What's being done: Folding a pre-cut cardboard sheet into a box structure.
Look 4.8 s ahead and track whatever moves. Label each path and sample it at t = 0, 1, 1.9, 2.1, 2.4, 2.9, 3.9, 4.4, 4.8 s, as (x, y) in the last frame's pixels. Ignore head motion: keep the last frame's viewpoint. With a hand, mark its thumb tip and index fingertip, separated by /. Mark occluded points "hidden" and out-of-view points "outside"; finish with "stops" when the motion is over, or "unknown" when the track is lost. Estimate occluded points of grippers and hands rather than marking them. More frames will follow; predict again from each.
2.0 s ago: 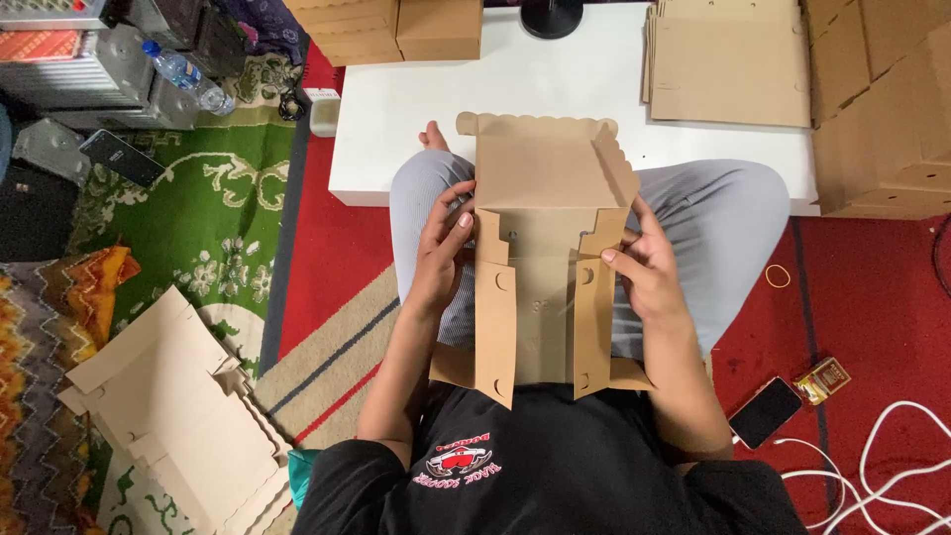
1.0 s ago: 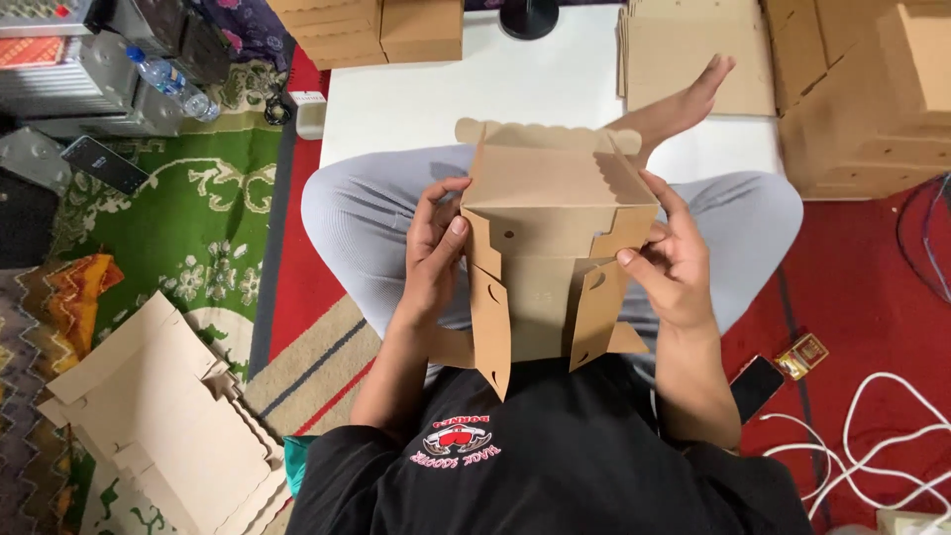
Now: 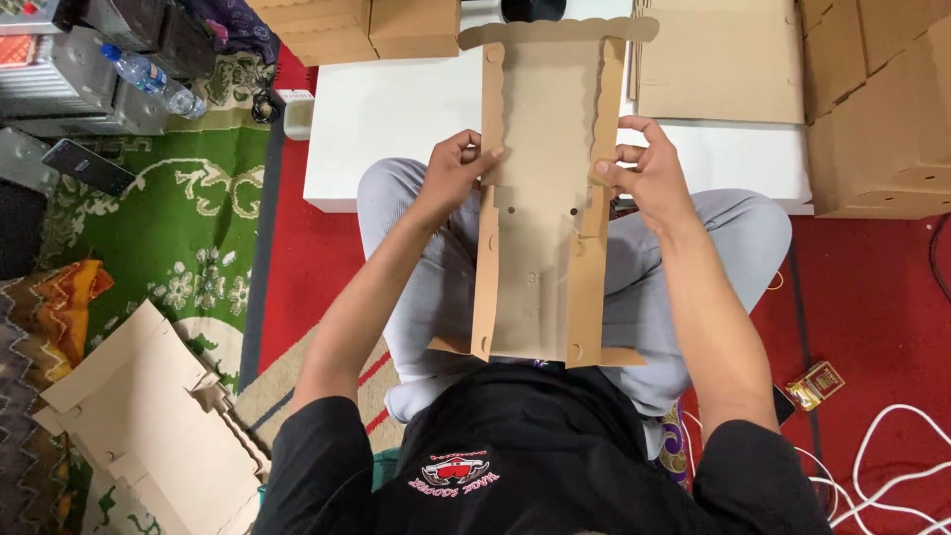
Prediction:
pre-cut brown cardboard box blank: (542, 215) (525, 182) (527, 179) (528, 177) (535, 179) (546, 178) (549, 150) (540, 150) (542, 145)
left hand: (498, 153)/(493, 154) (492, 76)/(499, 80) (505, 71)/(493, 48) (506, 66)/(491, 48) (514, 66)/(511, 65) (521, 97)/(523, 107) (503, 102)/(514, 110) (500, 96)/(502, 112) (500, 88)/(503, 78)
right hand: (599, 165)/(617, 126) (582, 79)/(577, 82) (588, 89)/(582, 79) (591, 86)/(587, 78) (603, 75)/(595, 76) (621, 64)/(613, 68) (602, 94)/(595, 101) (589, 102)/(583, 100) (594, 108)/(593, 86)

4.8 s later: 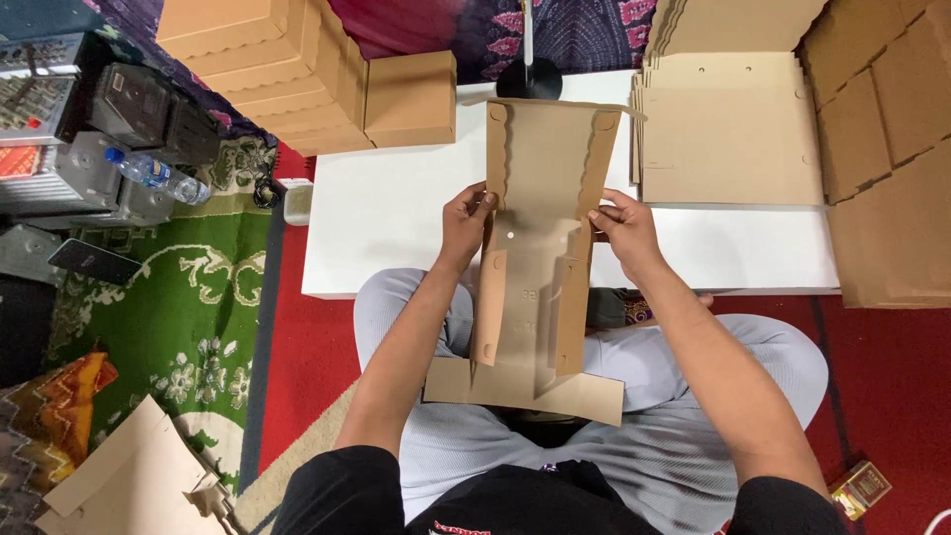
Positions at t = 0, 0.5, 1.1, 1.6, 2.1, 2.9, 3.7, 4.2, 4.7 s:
pre-cut brown cardboard box blank: (536, 250) (534, 256) (526, 269) (524, 285) (527, 296) (526, 298) (530, 316) stops
left hand: (491, 193)/(494, 181) (489, 192)/(491, 203) (482, 211)/(488, 196) (481, 200)/(467, 166) (478, 191)/(470, 172) (463, 178)/(473, 161) (488, 189)/(485, 195) (495, 194)/(491, 201) (498, 195)/(493, 200)
right hand: (590, 215)/(588, 192) (582, 215)/(581, 209) (575, 216)/(583, 181) (573, 206)/(569, 183) (573, 228)/(588, 176) (573, 229)/(587, 171) (591, 192)/(598, 188) (593, 197)/(591, 203) (590, 205)/(594, 206)

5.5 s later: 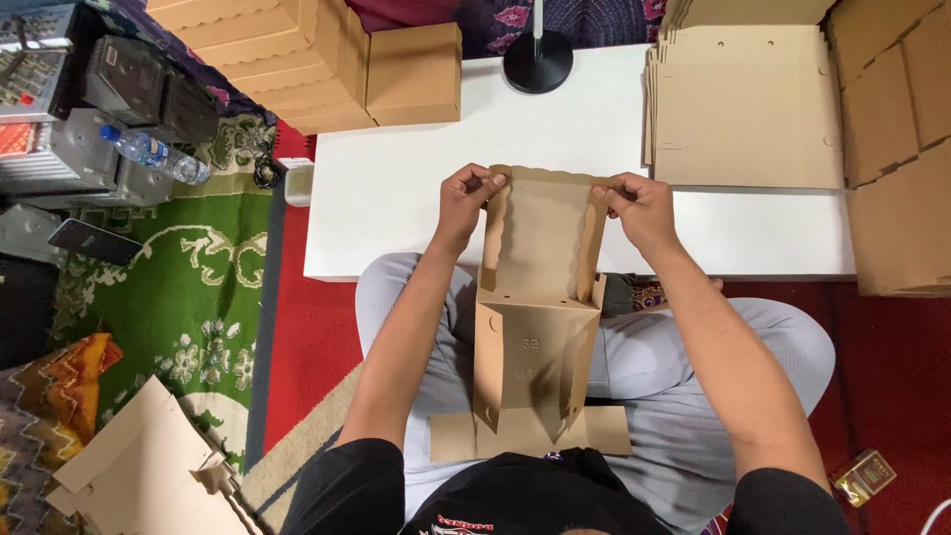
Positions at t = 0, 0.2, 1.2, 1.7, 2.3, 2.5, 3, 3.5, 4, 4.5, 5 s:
left hand: (503, 176)/(497, 180) (504, 176)/(497, 180) (493, 177)/(497, 177) (493, 183)/(501, 170) (499, 172)/(502, 165) (499, 170)/(501, 169) (495, 161)/(500, 178) (493, 163)/(497, 179) (501, 179)/(510, 169) (486, 186)/(496, 159) (488, 185)/(501, 170)
right hand: (596, 188)/(598, 191) (597, 187)/(596, 189) (599, 190)/(592, 173) (592, 190)/(586, 175) (589, 193)/(590, 171) (588, 192)/(590, 169) (597, 185)/(591, 176) stops

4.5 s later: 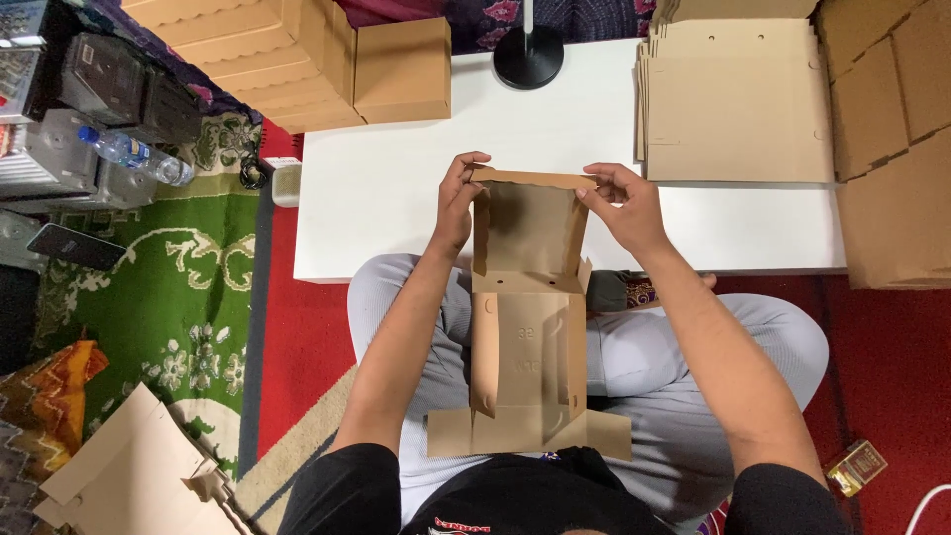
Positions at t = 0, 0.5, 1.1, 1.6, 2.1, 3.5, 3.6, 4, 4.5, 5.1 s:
left hand: (478, 185)/(488, 158) (480, 184)/(493, 169) (498, 176)/(504, 170) (509, 186)/(510, 177) (488, 174)/(495, 154) (486, 163)/(487, 161) (490, 164)/(485, 159) (498, 178)/(474, 148) (492, 172)/(491, 167) (493, 181)/(493, 174)
right hand: (579, 191)/(586, 174) (579, 189)/(590, 178) (597, 178)/(599, 163) (608, 188)/(596, 170) (601, 187)/(589, 177) (606, 190)/(588, 174) (605, 192)/(587, 176) (597, 194)/(588, 175) (597, 201)/(580, 186) (584, 205)/(579, 184)

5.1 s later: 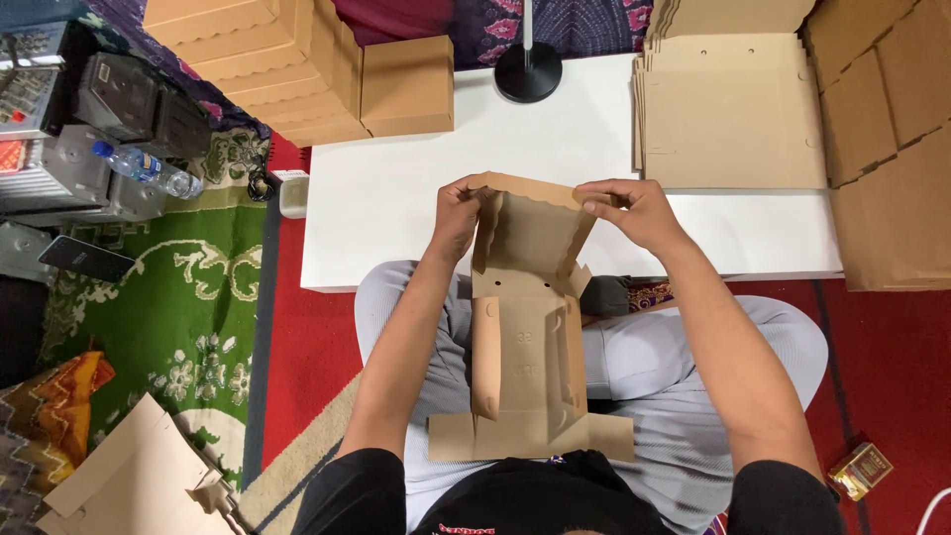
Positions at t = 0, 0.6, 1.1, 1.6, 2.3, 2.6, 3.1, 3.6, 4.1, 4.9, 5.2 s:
pre-cut brown cardboard box blank: (526, 294) (529, 294) (538, 301) (581, 334) outside outside (547, 470) (544, 356) (554, 345) (563, 310) (558, 290)
left hand: (497, 188)/(497, 181) (500, 191)/(503, 189) (480, 186)/(485, 199) (506, 186)/(512, 188) (488, 404)/(486, 395) (435, 458)/(453, 383) (416, 360)/(391, 301) (526, 244)/(515, 243) (528, 239)/(524, 238) (530, 218)/(544, 214) (510, 221)/(534, 221)
right hand: (586, 208)/(581, 189) (587, 203)/(591, 184) (598, 207)/(602, 183) (669, 177)/(666, 162) (861, 430)/(867, 395) (855, 419)/(859, 377) (667, 262)/(696, 234) (607, 211)/(624, 198) (579, 224)/(571, 233) (614, 225)/(596, 218) (565, 222)/(565, 225)

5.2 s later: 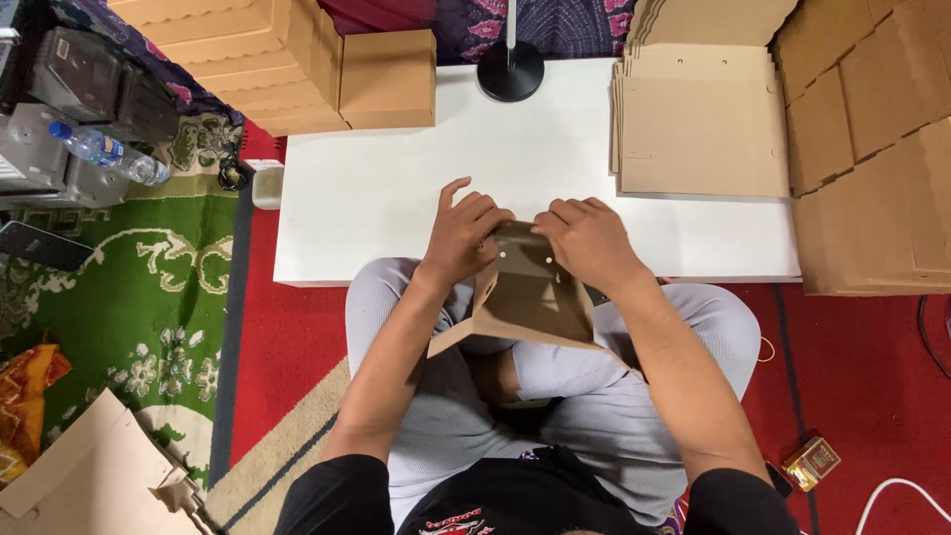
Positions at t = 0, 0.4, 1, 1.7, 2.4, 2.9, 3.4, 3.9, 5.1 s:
pre-cut brown cardboard box blank: (532, 290) (530, 267) (525, 276) (529, 266) stops
left hand: (487, 220)/(510, 221) (483, 206)/(500, 209) (494, 218)/(513, 225) (487, 204)/(493, 207) (483, 203)/(488, 203) (488, 206)/(491, 204) (490, 207)/(491, 204) (490, 207)/(492, 205) (509, 223)/(503, 228)
right hand: (540, 224)/(540, 227) (591, 201)/(593, 204) (525, 223)/(527, 227) (579, 209)/(581, 211) (587, 210)/(590, 211) (593, 213)/(589, 213) (592, 212)/(589, 211) (592, 211)/(593, 212) (567, 229)/(562, 227)

